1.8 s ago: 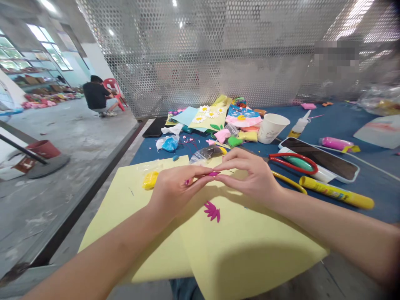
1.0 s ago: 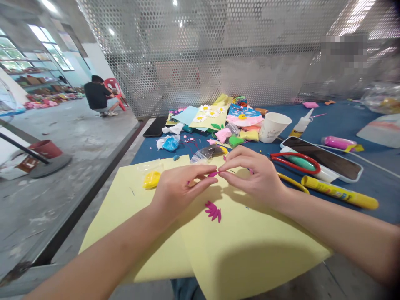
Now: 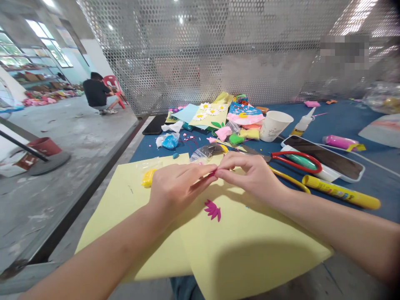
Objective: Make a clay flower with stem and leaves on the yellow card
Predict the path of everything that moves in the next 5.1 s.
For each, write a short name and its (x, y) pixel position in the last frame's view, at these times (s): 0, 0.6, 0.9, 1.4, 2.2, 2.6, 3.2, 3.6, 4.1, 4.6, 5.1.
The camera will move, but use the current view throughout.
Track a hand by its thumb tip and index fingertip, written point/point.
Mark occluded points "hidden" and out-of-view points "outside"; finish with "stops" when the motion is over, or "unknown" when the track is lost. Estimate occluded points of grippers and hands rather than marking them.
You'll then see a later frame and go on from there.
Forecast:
magenta clay flower: (212, 210) (212, 210) (212, 210) (212, 210) (212, 210) (212, 210) (212, 210) (212, 210) (212, 210) (219, 213) (217, 169)
magenta clay petal: (214, 172) (213, 172) (215, 170) (217, 171) (214, 188) (227, 214) (225, 214) (224, 215) (224, 214) hidden hidden
left hand: (216, 177)/(216, 173) (216, 178)/(213, 169) (212, 174)/(213, 173) (212, 175)/(211, 175) (206, 167)/(204, 149) (203, 162)/(206, 151) (207, 164)/(208, 152) (207, 164)/(209, 150) (202, 164)/(206, 150) (200, 164)/(203, 146) (214, 171)/(213, 163)
right hand: (217, 173)/(215, 179) (221, 169)/(217, 172) (218, 173)/(214, 166) (220, 173)/(217, 170) (218, 188)/(218, 191) (231, 215)/(226, 215) (227, 211)/(223, 211) (225, 211)/(224, 211) (222, 204)/(216, 203) (220, 200)/(215, 204) (220, 162)/(223, 165)

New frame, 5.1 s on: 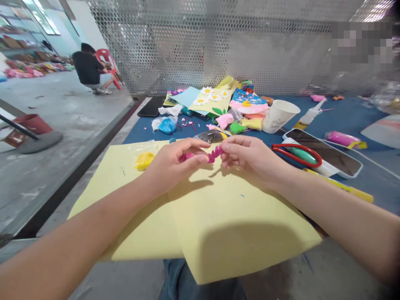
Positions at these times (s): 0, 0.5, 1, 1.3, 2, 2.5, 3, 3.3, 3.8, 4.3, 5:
magenta clay flower: (215, 154) (212, 153) (213, 152) (214, 157) (211, 155) (210, 155) (209, 154) (208, 151) stops
left hand: (211, 157)/(210, 150) (208, 157)/(209, 143) (210, 154)/(208, 140) (210, 153)/(210, 150) (206, 149)/(207, 145) (206, 146)/(206, 143) (210, 152)/(206, 138) (207, 150)/(204, 137) (207, 149)/(204, 138) (209, 151)/(205, 138) (208, 152)/(203, 133)
right hand: (219, 148)/(220, 153) (213, 155)/(211, 155) (212, 158)/(210, 156) (213, 153)/(212, 159) (213, 156)/(211, 160) (212, 157)/(209, 161) (211, 159)/(208, 161) (210, 159)/(209, 163) (208, 166)/(208, 165) (209, 157)/(206, 156) (211, 155)/(208, 155)

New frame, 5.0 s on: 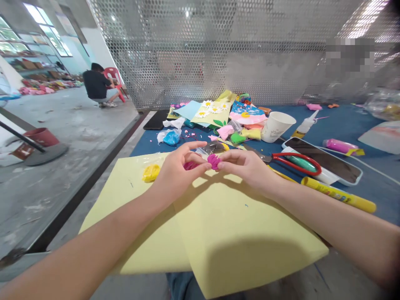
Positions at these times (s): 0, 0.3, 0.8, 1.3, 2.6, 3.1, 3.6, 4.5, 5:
magenta clay flower: (214, 162) (216, 172) (215, 182) stops
small green clay piece: hidden hidden hidden hidden (189, 145) (194, 148) (200, 151) (201, 148) (197, 146)
left hand: (213, 164)/(207, 145) (194, 147)/(196, 138) (167, 138)/(177, 136) (183, 150)/(193, 154) (185, 148)/(188, 148) (185, 148)/(192, 134) (198, 152)/(198, 153) (197, 152)/(197, 151) (195, 149)/(198, 146)
right hand: (215, 166)/(212, 166) (217, 171)/(218, 177) (220, 172)/(213, 170) (216, 133)/(218, 136) (190, 144)/(194, 148) (206, 141)/(209, 146) (198, 155)/(199, 161) (200, 148)/(207, 158) (209, 144)/(212, 153)

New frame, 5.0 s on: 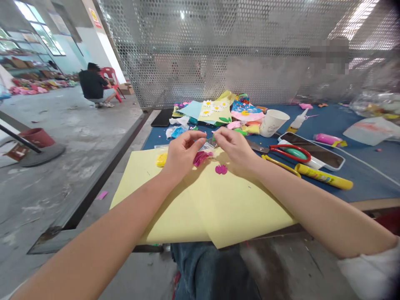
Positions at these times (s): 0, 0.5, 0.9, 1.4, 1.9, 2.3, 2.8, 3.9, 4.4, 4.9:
left hand: (205, 139)/(206, 138) (205, 140)/(204, 135) (209, 139)/(207, 140) (214, 142)/(208, 140) (214, 143)/(210, 149) (214, 144)/(212, 149) (211, 139)/(209, 149) (201, 139)/(195, 131) (209, 141)/(199, 131) (202, 137)/(200, 130)
right hand: (216, 136)/(218, 144) (227, 137)/(224, 131) (208, 143)/(206, 144) (210, 142)/(208, 144) (209, 143)/(204, 141) (210, 142)/(209, 146) (211, 141)/(211, 144) (212, 139)/(206, 138) (207, 147)/(199, 146) (209, 142)/(206, 144)

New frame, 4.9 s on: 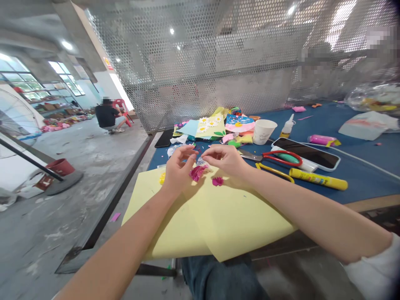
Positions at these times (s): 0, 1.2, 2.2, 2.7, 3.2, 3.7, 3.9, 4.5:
small green clay piece: (196, 154) (203, 157) (203, 158) (205, 156) hidden hidden hidden (200, 158)
left hand: (196, 155)/(194, 149) (201, 159)/(201, 157) (203, 162)/(202, 160) (203, 161)/(205, 158) (202, 161)/(205, 158) (203, 161)/(205, 156) (203, 163)/(206, 157) (201, 159)/(202, 156)
right hand: (203, 158)/(201, 160) (208, 142)/(205, 162) (209, 142)/(210, 165) (202, 156)/(214, 164) (200, 159)/(213, 166) (198, 160)/(202, 165) (198, 160)/(203, 165) (208, 143)/(209, 163)

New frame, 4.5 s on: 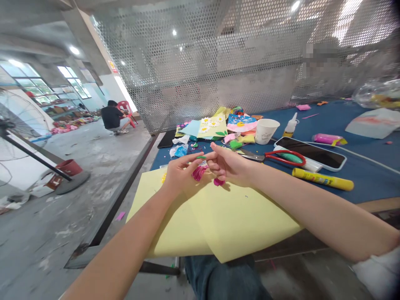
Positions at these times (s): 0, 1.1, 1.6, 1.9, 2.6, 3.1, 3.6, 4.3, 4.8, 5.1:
left hand: (202, 159)/(203, 156) (193, 152)/(194, 162) (197, 156)/(199, 153) (200, 157)/(203, 157) (201, 155)/(201, 154) (200, 154)/(198, 158) (202, 158)/(201, 159) stops
right hand: (209, 143)/(210, 163) (205, 155)/(199, 160) (206, 153)/(202, 153) (206, 155)/(201, 152) (209, 152)/(204, 152) (209, 152)/(205, 152) (209, 153)/(204, 153) (208, 155)/(203, 156) stops

